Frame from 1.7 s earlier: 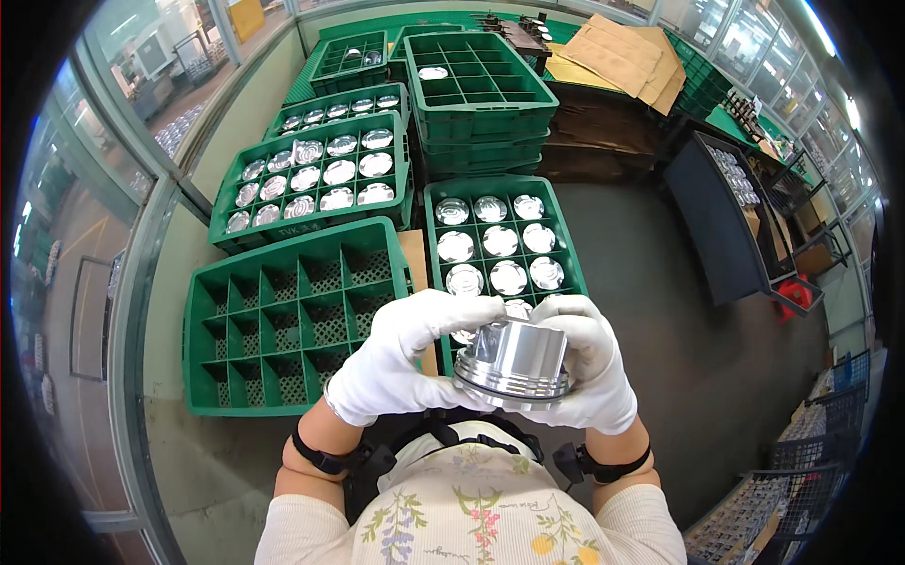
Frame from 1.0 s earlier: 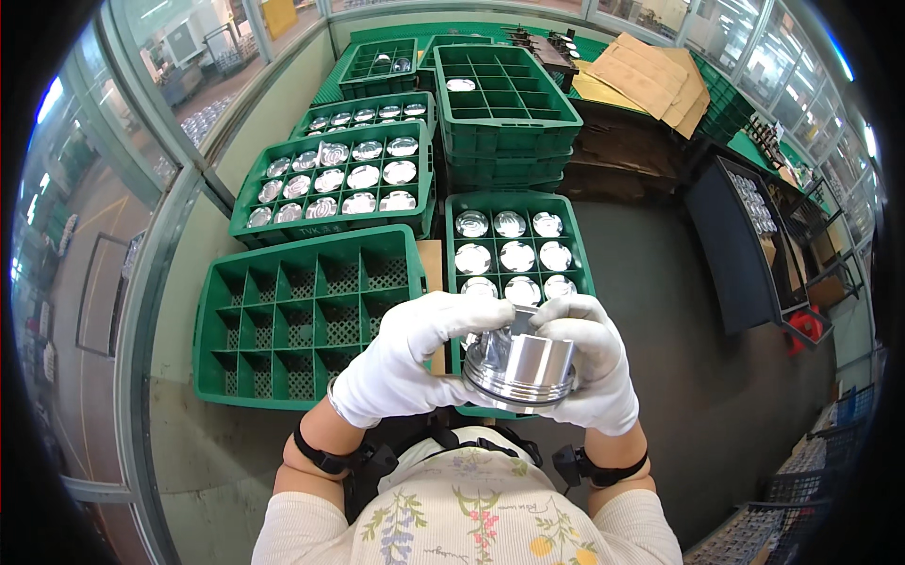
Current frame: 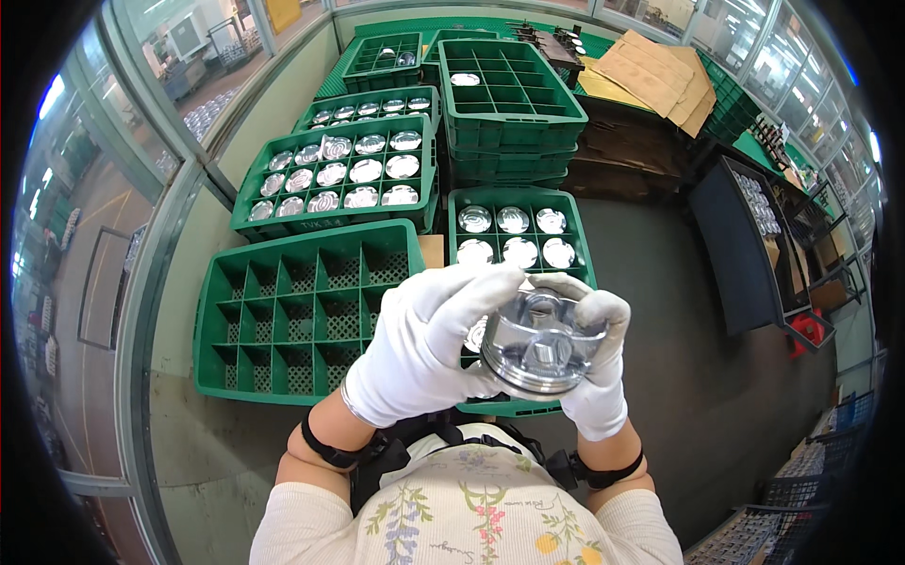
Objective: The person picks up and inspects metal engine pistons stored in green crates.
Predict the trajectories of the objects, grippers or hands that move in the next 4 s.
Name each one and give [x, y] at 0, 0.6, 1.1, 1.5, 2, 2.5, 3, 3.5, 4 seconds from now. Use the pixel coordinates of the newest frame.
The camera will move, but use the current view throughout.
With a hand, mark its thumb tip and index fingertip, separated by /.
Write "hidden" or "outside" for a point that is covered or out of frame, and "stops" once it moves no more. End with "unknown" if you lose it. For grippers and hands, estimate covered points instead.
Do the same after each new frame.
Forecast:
shiny metal piston: [540, 343] [543, 356] [543, 359] [528, 355] [515, 358] [539, 352] [609, 373] [633, 396] [589, 340]
left hand: [513, 373]/[525, 280] [490, 353]/[516, 293] [504, 390]/[504, 302] [510, 382]/[509, 302] [508, 396]/[503, 311] [531, 407]/[531, 285] [579, 407]/[614, 342] [577, 424]/[629, 379] [584, 369]/[561, 339]
right hand: [516, 380]/[578, 313] [537, 385]/[585, 343] [526, 384]/[573, 324] [510, 389]/[538, 283] [504, 382]/[518, 287] [529, 380]/[545, 312] [615, 363]/[588, 346] [630, 381]/[603, 347] [560, 393]/[620, 329]

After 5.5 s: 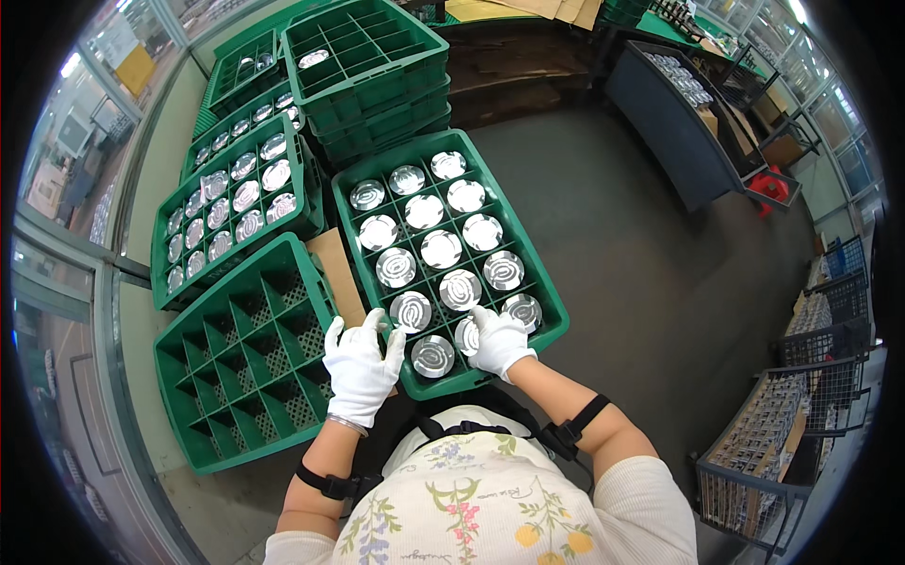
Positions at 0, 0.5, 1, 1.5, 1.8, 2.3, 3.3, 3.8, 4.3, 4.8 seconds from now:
shiny metal piston: [522, 312] [515, 313] [513, 308] [451, 313] [416, 308] [420, 342] [444, 372] [445, 372] [438, 369] [433, 369]
left hand: [398, 338]/[379, 315] [398, 337]/[380, 317] [409, 338]/[401, 319] [383, 289]/[428, 283] [329, 270]/[394, 269] [333, 308]/[382, 284] [427, 376]/[389, 343] [426, 384]/[394, 315] [451, 415]/[404, 332] [481, 436]/[430, 340]
right hand: [475, 351]/[475, 311] [518, 321]/[519, 303] [518, 333]/[525, 286] [428, 362]/[475, 267] [463, 325]/[481, 222] [440, 388]/[443, 292] [466, 369]/[478, 366] [455, 393]/[471, 317] [444, 389]/[446, 295] [432, 390]/[425, 278]

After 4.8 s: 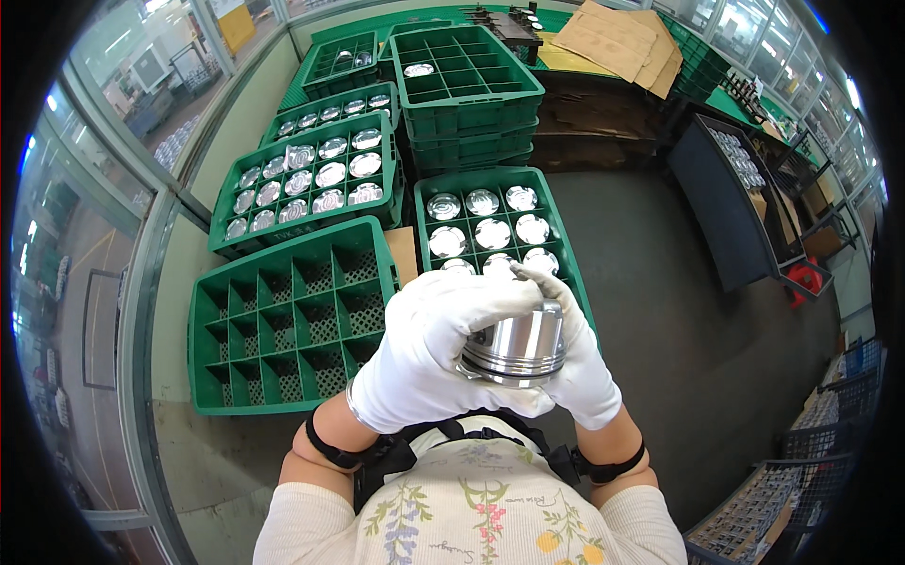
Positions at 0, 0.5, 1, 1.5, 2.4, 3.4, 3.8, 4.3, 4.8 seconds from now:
shiny metal piston: [515, 339] [526, 339] [539, 341] [528, 337] [538, 321] [543, 318] [542, 328] [530, 315] [545, 287]
left hand: [536, 409]/[533, 301] [544, 392]/[543, 282] [510, 349]/[515, 288] [549, 385]/[547, 281] [508, 359]/[529, 283] [528, 362]/[520, 269] [523, 374]/[517, 279] [527, 372]/[508, 286] [529, 349]/[519, 286]
right hand: [497, 366]/[517, 270] [511, 368]/[544, 293] [528, 372]/[565, 294] [513, 361]/[558, 293] [518, 349]/[560, 278] [581, 292]/[561, 247] [562, 319]/[570, 248] [540, 334]/[556, 255] [572, 299]/[553, 268]

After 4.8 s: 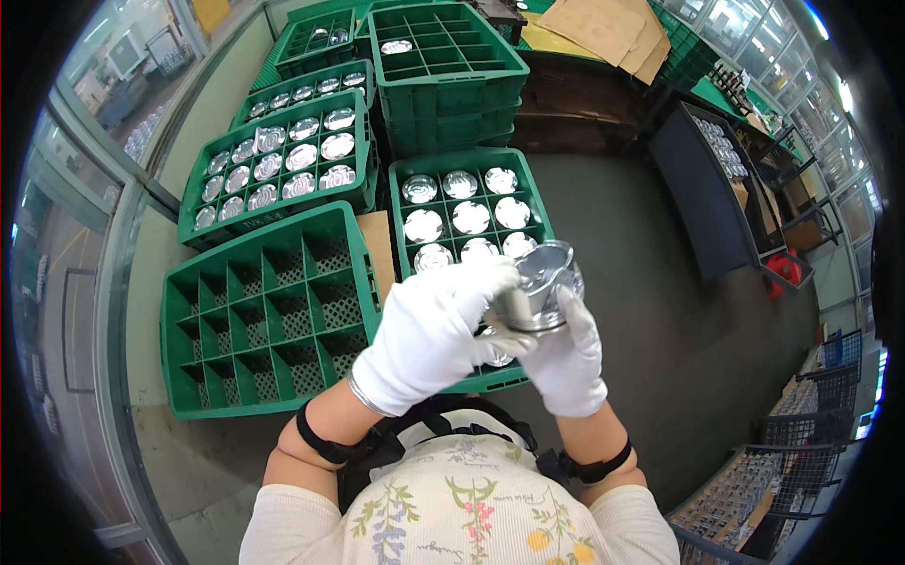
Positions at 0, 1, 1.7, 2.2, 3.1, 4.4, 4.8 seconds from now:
shiny metal piston: [539, 288] [541, 333] [542, 333] hidden hidden hidden hidden
shiny metal piston: hidden [531, 290] [528, 278] [488, 256] [471, 294] [480, 338] [489, 322]
left hand: [515, 346]/[505, 281] [432, 340]/[419, 331] [433, 340]/[424, 328] [474, 295]/[463, 267] [408, 261]/[433, 247] [479, 349]/[471, 261] [479, 365]/[451, 266]
right hand: [562, 294]/[540, 260] [538, 334]/[543, 284] [530, 300]/[545, 234] [472, 303]/[496, 217] [467, 338]/[464, 262] [470, 377]/[499, 293] [478, 365]/[506, 242]

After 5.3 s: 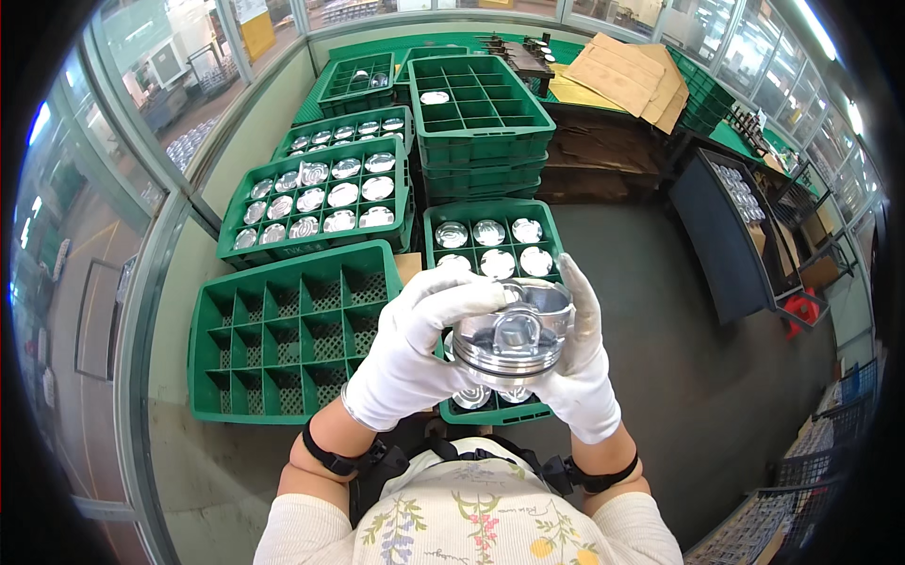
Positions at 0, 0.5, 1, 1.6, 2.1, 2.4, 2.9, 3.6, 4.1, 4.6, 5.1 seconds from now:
shiny metal piston: [511, 335] [510, 334] [524, 344] [524, 342] [535, 353] [536, 352] [539, 346] [523, 345] [542, 349] [539, 350] [510, 332]
left hand: [498, 362]/[504, 299] [498, 352]/[512, 308] [495, 362]/[504, 350] [494, 355]/[504, 278] [499, 356]/[512, 298] [504, 357]/[512, 300] [510, 359]/[513, 302] [521, 372]/[512, 310] [510, 373]/[518, 306] [509, 373]/[521, 315] [487, 358]/[489, 279]
right hand: [512, 377]/[558, 255] [507, 364]/[552, 259] [509, 358]/[563, 312] [524, 360]/[545, 301] [539, 352]/[546, 297] [539, 353]/[544, 293] [563, 316]/[543, 280] [524, 350]/[564, 295] [563, 330]/[548, 287] [540, 338]/[527, 299] [523, 342]/[541, 297]

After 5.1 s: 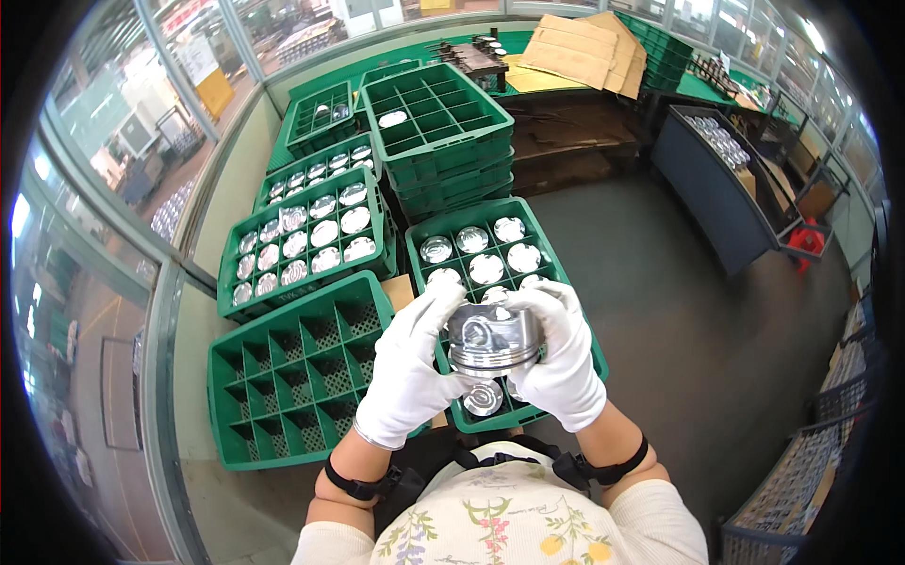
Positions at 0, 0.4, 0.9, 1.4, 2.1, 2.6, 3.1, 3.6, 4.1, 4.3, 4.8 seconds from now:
shiny metal piston: [493, 339] [493, 339] [507, 334] [522, 339] [648, 266] [693, 235] [591, 250] [554, 324] [554, 326] [554, 326] hidden
shiny metal piston: hidden hidden hidden hidden hidden [511, 341] [511, 341] [511, 341] [511, 341] [510, 342] [491, 323]
left hand: [479, 367]/[462, 292] [481, 358]/[484, 303] [504, 362]/[481, 317] [519, 358]/[501, 328] [427, 358]/[386, 345] [425, 355]/[388, 342] [424, 355]/[389, 347] [430, 352]/[396, 343] [432, 354]/[396, 346] [434, 353]/[397, 345] [467, 348]/[427, 332]
right hand: [510, 346]/[515, 300] [513, 347]/[503, 297] [531, 343]/[532, 288] [504, 387]/[551, 296] [594, 313]/[692, 214] [622, 277]/[742, 190] [571, 285]/[608, 206] [554, 341]/[549, 282] [514, 348]/[505, 292] [510, 356]/[501, 301] [499, 348]/[493, 265]

